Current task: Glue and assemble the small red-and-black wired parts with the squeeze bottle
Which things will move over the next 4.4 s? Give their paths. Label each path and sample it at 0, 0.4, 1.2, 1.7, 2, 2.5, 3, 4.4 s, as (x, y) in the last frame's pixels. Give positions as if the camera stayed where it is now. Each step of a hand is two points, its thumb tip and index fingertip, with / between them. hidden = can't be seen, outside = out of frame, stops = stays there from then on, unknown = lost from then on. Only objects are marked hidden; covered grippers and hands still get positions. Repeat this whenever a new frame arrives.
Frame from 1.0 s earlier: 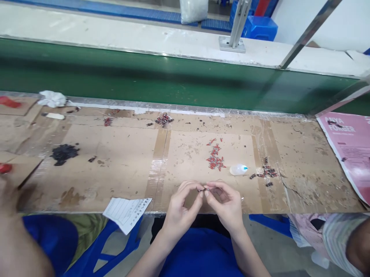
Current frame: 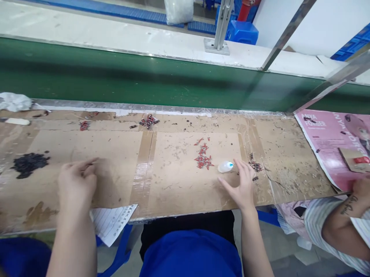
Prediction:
squeeze glue bottle with teal tip: (225, 166) (229, 171) (211, 173) (206, 174) (206, 174) (208, 174) (207, 173) (182, 181)
small black plastic part: (159, 177) (185, 180) (186, 178) (186, 178) (186, 178) (186, 178) (186, 177) (158, 177)
right hand: (221, 176)/(232, 160) (220, 173)/(222, 164) (207, 172)/(209, 172) (201, 175)/(205, 178) (201, 175)/(204, 179) (203, 174)/(206, 176) (201, 175)/(204, 177) (213, 166)/(208, 166)

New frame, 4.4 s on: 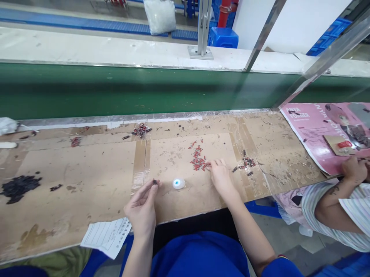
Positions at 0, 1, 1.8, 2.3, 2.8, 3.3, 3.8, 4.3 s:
small black plastic part: (155, 182) (181, 198) (187, 196) (190, 197) (191, 197) (192, 197) (218, 178) (246, 163)
small red wired part: hidden (183, 195) (188, 195) (191, 196) (193, 197) (193, 196) (218, 178) (246, 163)
left hand: (156, 183)/(152, 180) (179, 203)/(179, 199) (184, 201)/(187, 196) (184, 200)/(187, 198) (183, 200)/(189, 202) (184, 201)/(189, 200) (91, 177)/(89, 173) (71, 184)/(66, 187)
right hand: (209, 166)/(204, 166) (183, 194)/(183, 197) (191, 198)/(187, 194) (192, 199)/(193, 193) (186, 206)/(190, 195) (190, 203)/(192, 195) (216, 181)/(220, 176) (248, 161)/(252, 157)

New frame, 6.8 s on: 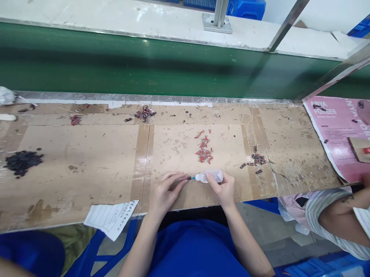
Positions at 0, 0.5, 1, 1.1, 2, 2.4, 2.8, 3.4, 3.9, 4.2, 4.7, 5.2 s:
squeeze glue bottle with teal tip: (210, 176) (213, 177) (211, 176) (212, 177) (186, 175) stops
small black plastic part: (188, 178) (189, 178) (189, 178) (189, 178) (152, 177) (159, 184) (183, 194) (187, 194) (183, 199) (186, 206) (221, 178) (248, 162)
small black plastic part: hidden hidden (45, 178) (45, 178) (45, 178) (45, 178) (45, 178) (45, 178) (45, 178) (45, 178) (45, 178) (108, 179)
small red wired part: hidden hidden hidden hidden hidden hidden (194, 190) (189, 190) (187, 195) (189, 202) (222, 176) (248, 161)
left hand: (185, 180)/(188, 177) (185, 180)/(188, 177) (185, 180)/(188, 177) (186, 180)/(188, 176) (152, 180)/(148, 177) (160, 185)/(154, 181) (178, 196)/(182, 194) (182, 198)/(186, 194) (184, 199)/(182, 191) (184, 205)/(182, 197) (155, 193)/(141, 181) (73, 173)/(77, 169)
right hand: (206, 174)/(210, 183) (208, 173)/(210, 181) (206, 174)/(209, 183) (207, 173)/(209, 181) (206, 164)/(205, 160) (214, 146)/(212, 151) (199, 189)/(192, 188) (193, 192)/(183, 190) (189, 199)/(187, 196) (191, 209)/(191, 195) (224, 178)/(223, 172) (245, 159)/(248, 152)

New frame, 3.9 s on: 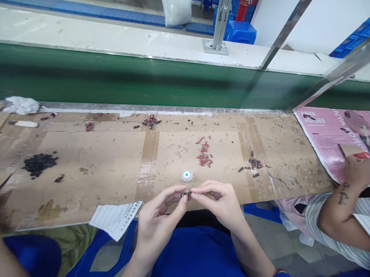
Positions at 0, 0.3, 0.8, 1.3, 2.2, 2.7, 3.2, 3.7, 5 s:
squeeze glue bottle with teal tip: (187, 176) (187, 176) (187, 176) (187, 176) (214, 171) (208, 175) (205, 175) (208, 175) (187, 169)
small black plastic part: (186, 194) (188, 200) (221, 176) (245, 165) hidden hidden hidden hidden hidden
small black plastic part: (59, 178) (59, 178) (59, 178) (115, 180) (186, 182) (186, 183) (187, 182) (186, 182) hidden
small red wired part: (188, 193) (191, 200) (221, 176) (245, 165) hidden hidden hidden hidden hidden
left hand: (186, 197)/(184, 191) (186, 202)/(184, 195) (161, 190)/(149, 178) (80, 176)/(84, 172) (182, 182)/(186, 182) (183, 184)/(184, 178) (183, 185)/(182, 177) (183, 185)/(183, 180) (179, 186)/(181, 183)
right hand: (191, 196)/(189, 193) (193, 205)/(192, 193) (222, 178)/(222, 172) (242, 163)/(245, 156) (212, 176)/(209, 168) (205, 176)/(205, 178) (201, 177)/(201, 179) (203, 176)/(203, 179) (179, 174)/(189, 165)

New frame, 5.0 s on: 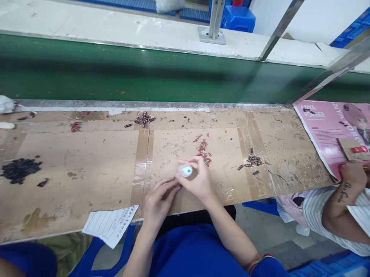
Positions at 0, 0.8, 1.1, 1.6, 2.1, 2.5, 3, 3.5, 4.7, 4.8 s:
squeeze glue bottle with teal tip: (185, 170) (172, 169) (172, 169) (172, 169) (172, 169) (172, 169) (172, 169) (172, 169) (172, 169) (154, 162)
small black plastic part: hidden (176, 190) (186, 183) (190, 184) (191, 185) (193, 188) (194, 185) (242, 159) hidden hidden
small red wired part: hidden hidden (194, 182) (191, 183) (193, 185) (194, 187) (195, 184) (242, 159) hidden hidden
left hand: (177, 187)/(179, 183) (176, 194)/(175, 190) (184, 187)/(186, 182) (188, 189)/(189, 185) (192, 188)/(193, 185) (196, 189)/(194, 187) (192, 188)/(189, 184) (67, 179)/(71, 168) (165, 181)/(167, 179) (164, 182)/(166, 179)
right hand: (177, 175)/(187, 164) (210, 151)/(207, 155) (198, 178)/(190, 180) (192, 184)/(187, 185) (193, 186)/(192, 185) (194, 190)/(195, 184) (195, 187)/(196, 180) (243, 160)/(244, 158) (161, 168)/(169, 156) (148, 169)/(160, 156)

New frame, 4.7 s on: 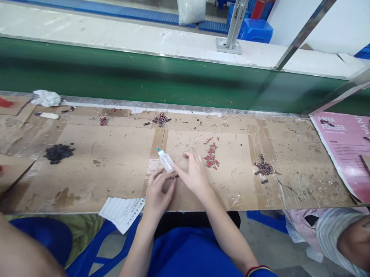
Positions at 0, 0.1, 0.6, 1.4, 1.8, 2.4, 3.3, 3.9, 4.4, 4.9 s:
squeeze glue bottle with teal tip: (166, 162) (166, 160) (200, 166) (216, 179) (214, 179) (214, 178) (214, 178) (229, 175) (197, 176) (192, 173)
small black plastic part: hidden hidden (187, 182) (194, 182) (195, 182) (194, 182) (194, 183) (194, 183) (169, 181) (184, 189)
left hand: (173, 180)/(175, 178) (172, 181)/(174, 178) (184, 185)/(187, 184) (190, 185)/(192, 185) (190, 185)/(192, 185) (190, 185)/(192, 186) (190, 185)/(192, 186) (190, 185)/(192, 187) (166, 188)/(165, 184) (179, 195)/(180, 192)
right hand: (171, 167)/(179, 156) (159, 166)/(171, 155) (200, 166)/(198, 159) (211, 178)/(212, 180) (208, 179)/(208, 180) (210, 178)/(210, 181) (209, 179)/(209, 181) (221, 175)/(225, 174) (191, 180)/(197, 169) (215, 161)/(213, 164)

